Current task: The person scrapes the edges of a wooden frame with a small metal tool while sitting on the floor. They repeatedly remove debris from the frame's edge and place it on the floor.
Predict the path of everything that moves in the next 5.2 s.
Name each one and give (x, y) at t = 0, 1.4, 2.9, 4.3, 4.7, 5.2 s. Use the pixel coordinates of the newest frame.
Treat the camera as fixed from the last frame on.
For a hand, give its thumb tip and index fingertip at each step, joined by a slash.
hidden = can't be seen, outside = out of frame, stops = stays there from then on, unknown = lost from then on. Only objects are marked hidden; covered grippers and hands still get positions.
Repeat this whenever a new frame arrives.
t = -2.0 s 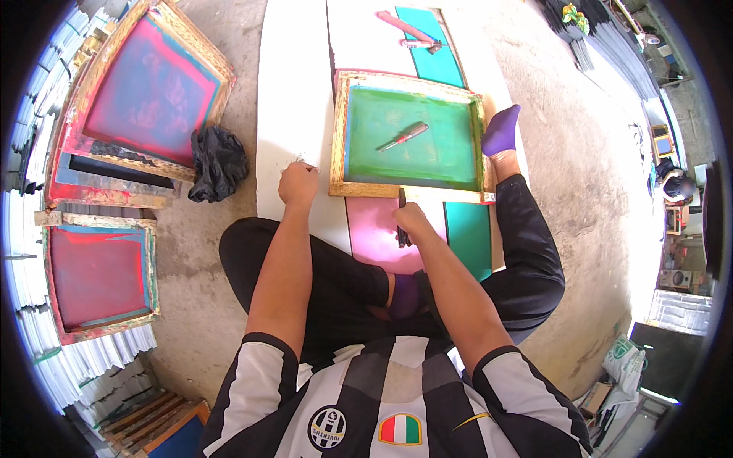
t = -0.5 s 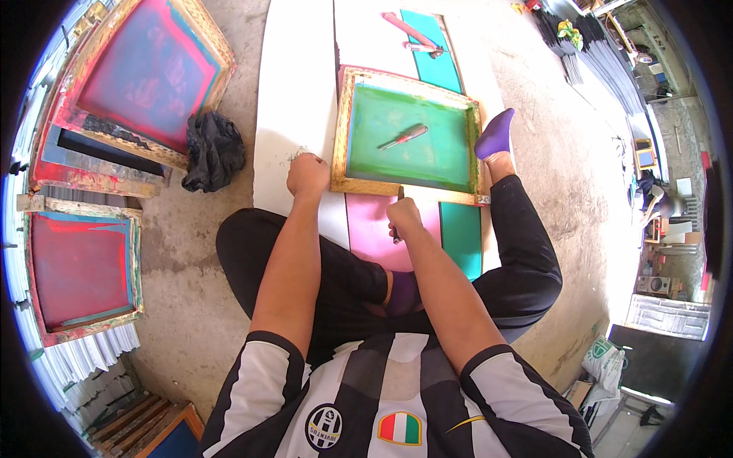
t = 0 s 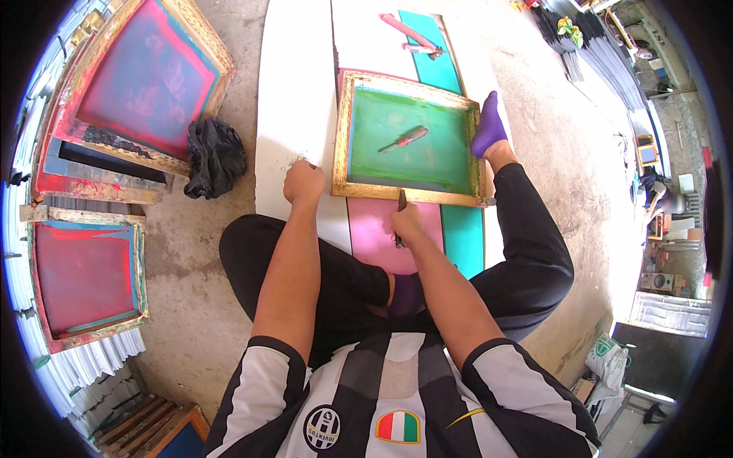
left hand: (319, 169)/(313, 169) (313, 170)/(308, 170) (308, 167)/(298, 172) (315, 174)/(310, 173) (309, 172)/(299, 173) (307, 166)/(297, 173)

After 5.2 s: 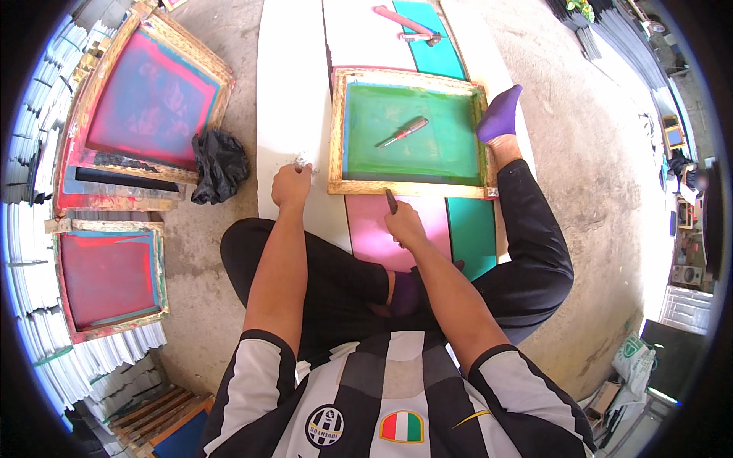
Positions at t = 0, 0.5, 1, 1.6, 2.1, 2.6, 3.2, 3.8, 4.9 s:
black-handled pliers: (394, 212) (380, 218) (368, 217) (409, 209) (411, 208) (406, 209) (386, 214) (364, 208) (400, 209)
left hand: (308, 166)/(300, 174) (331, 178)/(329, 170) (350, 191)/(348, 187) (328, 172)/(325, 172) (325, 169)/(322, 169) (307, 172)/(304, 171) (314, 166)/(307, 168) (350, 178)/(350, 184) (332, 168)/(327, 168)
right hand: (390, 216)/(391, 217) (374, 223)/(375, 222) (360, 220)/(360, 218) (400, 212)/(406, 215) (405, 211)/(407, 214) (403, 213)/(404, 210) (381, 222)/(383, 218) (357, 216)/(359, 214) (397, 209)/(398, 217)

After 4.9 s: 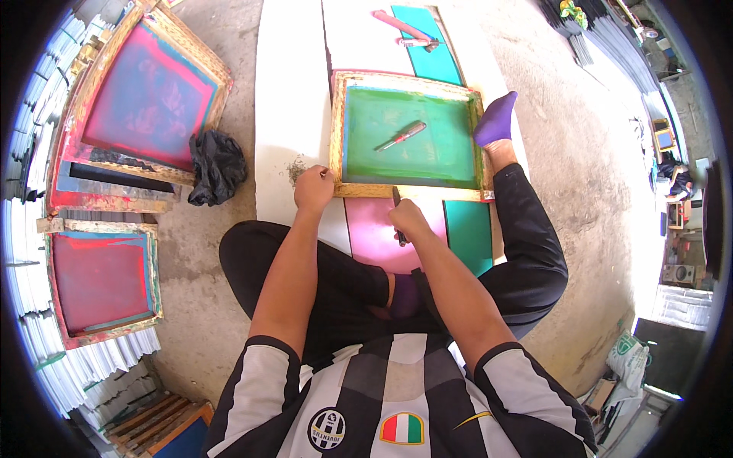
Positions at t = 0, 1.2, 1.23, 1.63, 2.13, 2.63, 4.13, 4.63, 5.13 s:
black-handled pliers: (399, 212) (396, 208) (396, 207) (373, 218) (388, 219) (387, 216) (385, 220) (379, 221) (386, 216)
left hand: (331, 171)/(325, 171) (332, 175)/(326, 170) (333, 176)/(327, 170) (362, 201)/(362, 193) (315, 172)/(310, 173) (309, 174)/(304, 176) (351, 187)/(346, 179) (364, 205)/(361, 200) (348, 185)/(344, 183)
right hand: (395, 213)/(396, 220) (391, 208)/(390, 210) (390, 209)/(389, 210) (368, 221)/(368, 222) (381, 221)/(385, 222) (383, 220)/(387, 221) (376, 228)/(377, 225) (372, 230)/(371, 228) (376, 218)/(376, 220)

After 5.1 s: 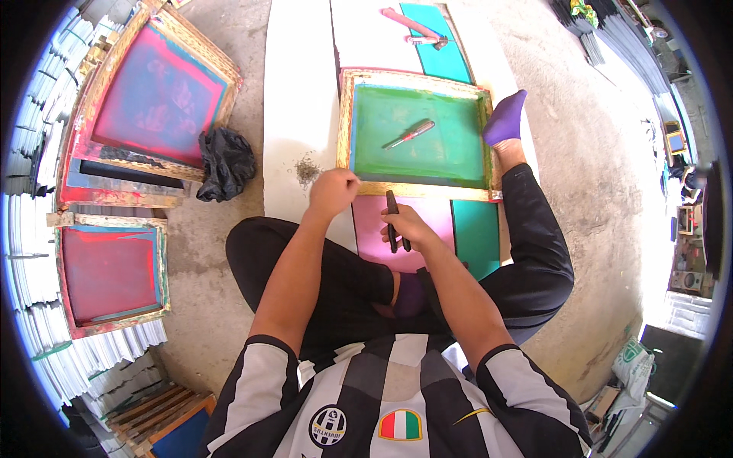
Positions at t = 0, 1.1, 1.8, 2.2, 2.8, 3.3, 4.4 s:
left hand: (355, 183)/(352, 181) (342, 172)/(334, 178) (366, 196)/(365, 193) (326, 171)/(324, 169) (319, 171)/(314, 173) (325, 167)/(317, 173) (360, 189)/(360, 188)
right hand: (383, 216)/(383, 218) (388, 217)/(386, 220) (370, 224)/(370, 222) (384, 209)/(384, 217) (390, 210)/(391, 216) (391, 216)/(389, 219) (377, 219)/(375, 219)

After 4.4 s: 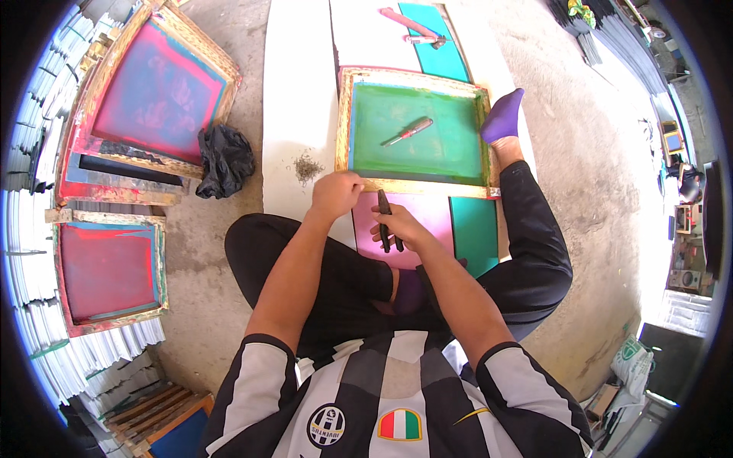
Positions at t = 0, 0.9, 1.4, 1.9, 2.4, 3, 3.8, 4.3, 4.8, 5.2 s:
black-handled pliers: (385, 214) (405, 209) (399, 209) (385, 214) (376, 214) (403, 208) (404, 206) (403, 206) (398, 211) (378, 213)
left hand: (359, 187)/(358, 185) (320, 170)/(316, 171) (317, 169)/(312, 171) (352, 181)/(352, 175) (358, 191)/(358, 189) (321, 167)/(319, 166) (325, 168)/(322, 167) (318, 168)/(312, 170) (316, 165)/(306, 172) (364, 194)/(364, 187)
right hand: (376, 216)/(374, 216) (396, 208)/(398, 213) (397, 211)/(398, 210) (381, 219)/(381, 219) (370, 216)/(370, 216) (394, 210)/(395, 214) (402, 207)/(403, 215) (403, 213)/(401, 212) (389, 217)/(390, 216) (370, 223)/(371, 220)

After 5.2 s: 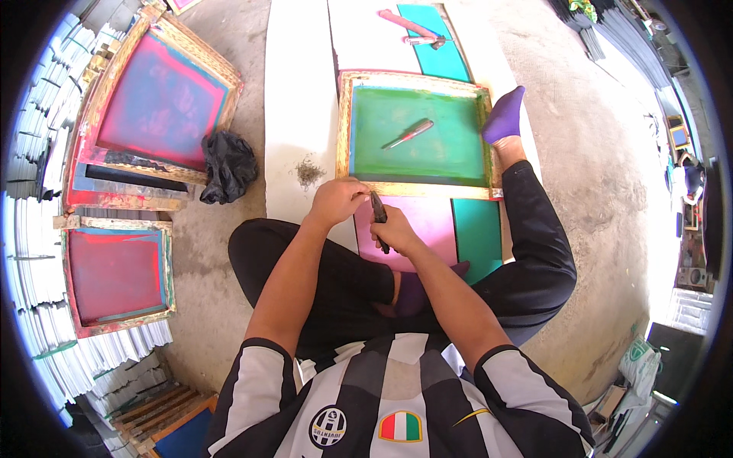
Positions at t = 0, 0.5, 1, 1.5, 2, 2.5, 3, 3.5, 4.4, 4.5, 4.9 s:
black-handled pliers: (380, 216) (402, 212) (403, 209) (401, 209) (394, 212) (373, 222) (391, 215) (390, 214) (388, 214) (387, 216) (376, 216)
left hand: (366, 197)/(365, 190) (330, 169)/(327, 170) (325, 168)/(322, 171) (318, 171)/(312, 174) (332, 171)/(326, 170) (357, 197)/(355, 195) (319, 178)/(310, 181) (322, 177)/(311, 182) (328, 177)/(317, 182) (328, 177)/(317, 183) (359, 197)/(358, 191)
right hand: (373, 226)/(374, 223) (394, 210)/(397, 219) (394, 207)/(400, 213) (399, 215)/(399, 216) (387, 220)/(387, 219) (366, 226)/(368, 226) (385, 216)/(390, 223) (386, 217)/(392, 219) (384, 222)/(382, 220) (379, 223)/(380, 221) (369, 223)/(370, 222)

